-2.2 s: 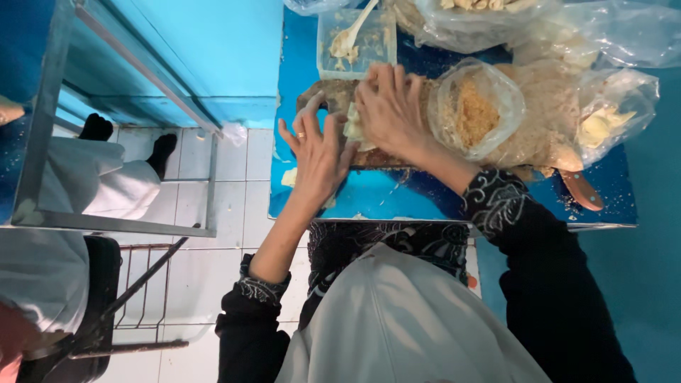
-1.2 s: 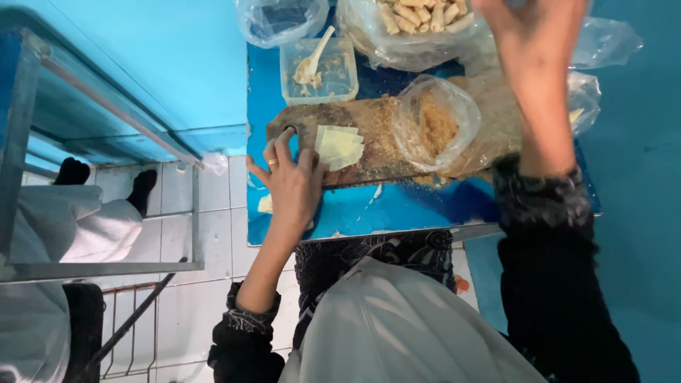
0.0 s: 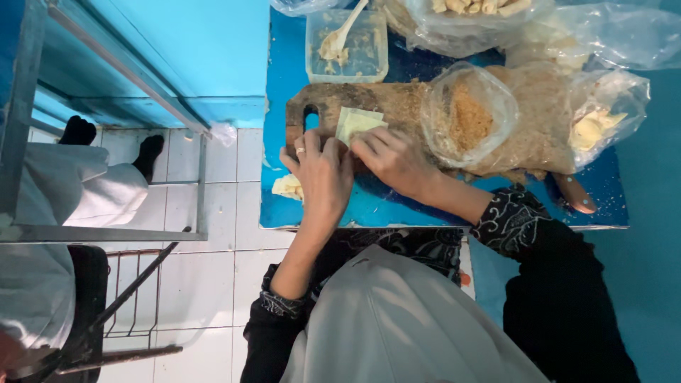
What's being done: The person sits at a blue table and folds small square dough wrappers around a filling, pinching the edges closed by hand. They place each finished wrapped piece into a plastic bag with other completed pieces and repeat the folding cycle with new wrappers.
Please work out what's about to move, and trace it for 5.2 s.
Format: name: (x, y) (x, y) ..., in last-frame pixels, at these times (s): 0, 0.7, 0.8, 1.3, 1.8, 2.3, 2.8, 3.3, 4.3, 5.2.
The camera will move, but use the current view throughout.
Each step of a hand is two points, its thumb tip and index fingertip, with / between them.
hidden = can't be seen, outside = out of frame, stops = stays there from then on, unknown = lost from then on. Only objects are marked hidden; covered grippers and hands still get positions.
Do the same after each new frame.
pale dough wrapper: (356, 130) (362, 138) (362, 136) (356, 136) (354, 131) (355, 133) (355, 130) (355, 127) (348, 114) (358, 154)
left hand: (348, 153)/(340, 151) (349, 151)/(349, 141) (351, 151)/(349, 141) (347, 158)/(344, 156) (351, 139)/(342, 134) (345, 145)/(341, 139) (346, 133)/(337, 121) (342, 137)/(343, 116) (342, 139)/(321, 105) (358, 170)/(343, 145)
right hand: (362, 155)/(355, 142) (385, 146)/(383, 135) (381, 141)/(380, 131) (369, 149)/(368, 139) (361, 136)/(368, 126) (363, 141)/(370, 131) (360, 138)/(364, 129) (361, 131)/(366, 121) (351, 116)/(354, 111) (368, 151)/(368, 146)

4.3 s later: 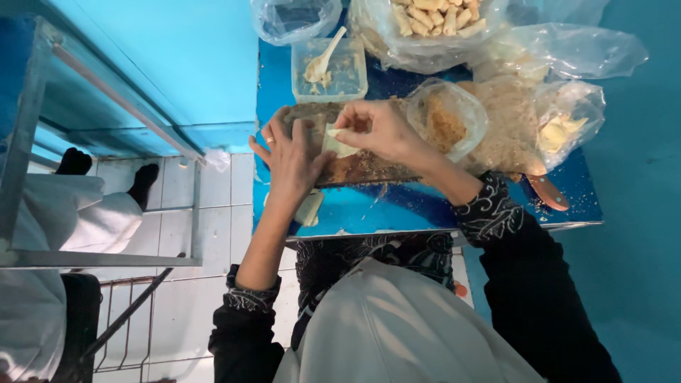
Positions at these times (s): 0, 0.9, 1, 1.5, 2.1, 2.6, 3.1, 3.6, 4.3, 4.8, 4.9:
pale dough wrapper: (335, 132) (346, 169) (342, 178) (337, 176) (350, 173) (350, 173) (343, 174) (349, 173) stops
left hand: (331, 156)/(309, 126) (346, 183)/(331, 160) (345, 187)/(337, 170) (337, 184)/(339, 178) (337, 192)/(341, 181) (338, 195)/(342, 181) (338, 196)/(343, 181) (337, 194)/(340, 181) (340, 189)/(340, 186) stops
right hand: (338, 134)/(341, 129) (355, 166)/(356, 161) (350, 177)/(352, 171) (345, 175)/(352, 168) (346, 106)/(350, 92) (353, 103)/(357, 97) (361, 175)/(342, 168) (369, 189)/(367, 167) (360, 185)/(361, 175) stops

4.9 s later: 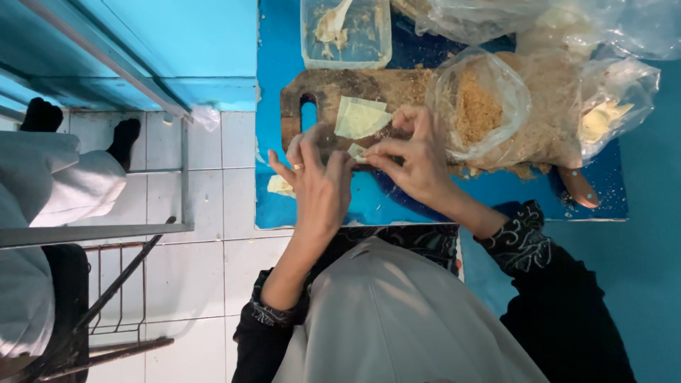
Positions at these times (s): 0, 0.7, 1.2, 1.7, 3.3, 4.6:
left hand: (349, 162)/(344, 159) (344, 162)/(344, 150) (345, 159)/(344, 157) (351, 163)/(347, 160) (331, 129)/(321, 110) (333, 133)/(324, 130)
right hand: (369, 163)/(372, 153) (365, 158)/(369, 148) (361, 157)/(368, 148) (364, 161)/(368, 152) outside (452, 116)/(461, 107)

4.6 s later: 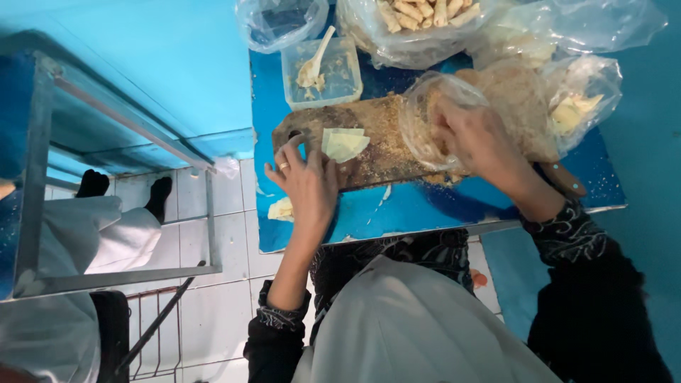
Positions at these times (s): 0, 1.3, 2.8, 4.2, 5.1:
pale dough wrapper: (345, 146) (342, 144) (337, 141) (331, 128) hidden
left hand: (332, 163)/(323, 161) (330, 152)/(331, 144) (330, 153)/(328, 141) (302, 122)/(292, 114) (322, 149)/(316, 137)
right hand: (435, 132)/(441, 122) (354, 146)/(356, 138) (351, 149)/(353, 138) (322, 110)/(341, 101) outside

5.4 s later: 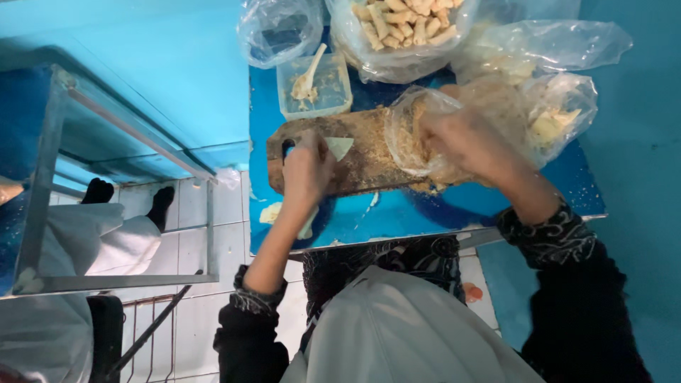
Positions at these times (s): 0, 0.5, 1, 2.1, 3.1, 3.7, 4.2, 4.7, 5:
left hand: (327, 151)/(320, 148) (329, 144)/(309, 140) (318, 147)/(310, 136) (324, 158)/(315, 157) (329, 154)/(329, 146) (342, 175)/(334, 160) (330, 157)/(322, 133) (330, 155)/(321, 148) (326, 153)/(320, 141)
right hand: (429, 143)/(429, 135) (435, 153)/(428, 146) (422, 140)/(429, 131) (353, 148)/(354, 142) (352, 143)/(356, 137) (352, 140)/(351, 134) (346, 158)/(341, 150) (338, 149)/(338, 138) (341, 147)/(343, 138)

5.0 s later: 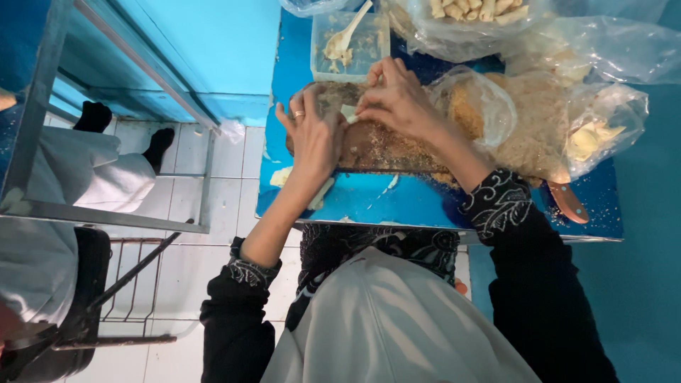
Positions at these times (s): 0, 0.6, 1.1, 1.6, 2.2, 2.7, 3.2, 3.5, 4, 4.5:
pale dough wrapper: (320, 195) (320, 195) (320, 195) (320, 195) (320, 195) (320, 195) (320, 195) (313, 191) (336, 163) (337, 133)
left hand: (343, 123)/(339, 110) (337, 123)/(338, 110) (335, 101)/(331, 82) (280, 114)/(270, 103) (288, 164)/(278, 157) (286, 168)/(280, 163) (304, 180)/(297, 175) (295, 172)/(283, 163) (332, 175)/(325, 160) (342, 162)/(314, 122)
right hand: (360, 119)/(364, 110) (365, 125)/(368, 115) (362, 104)/(368, 95) (349, 75)/(367, 77) (352, 115)/(351, 104) (354, 101)/(358, 90) outside (328, 197)/(324, 183) (343, 152)/(339, 156) (341, 140)/(338, 137)

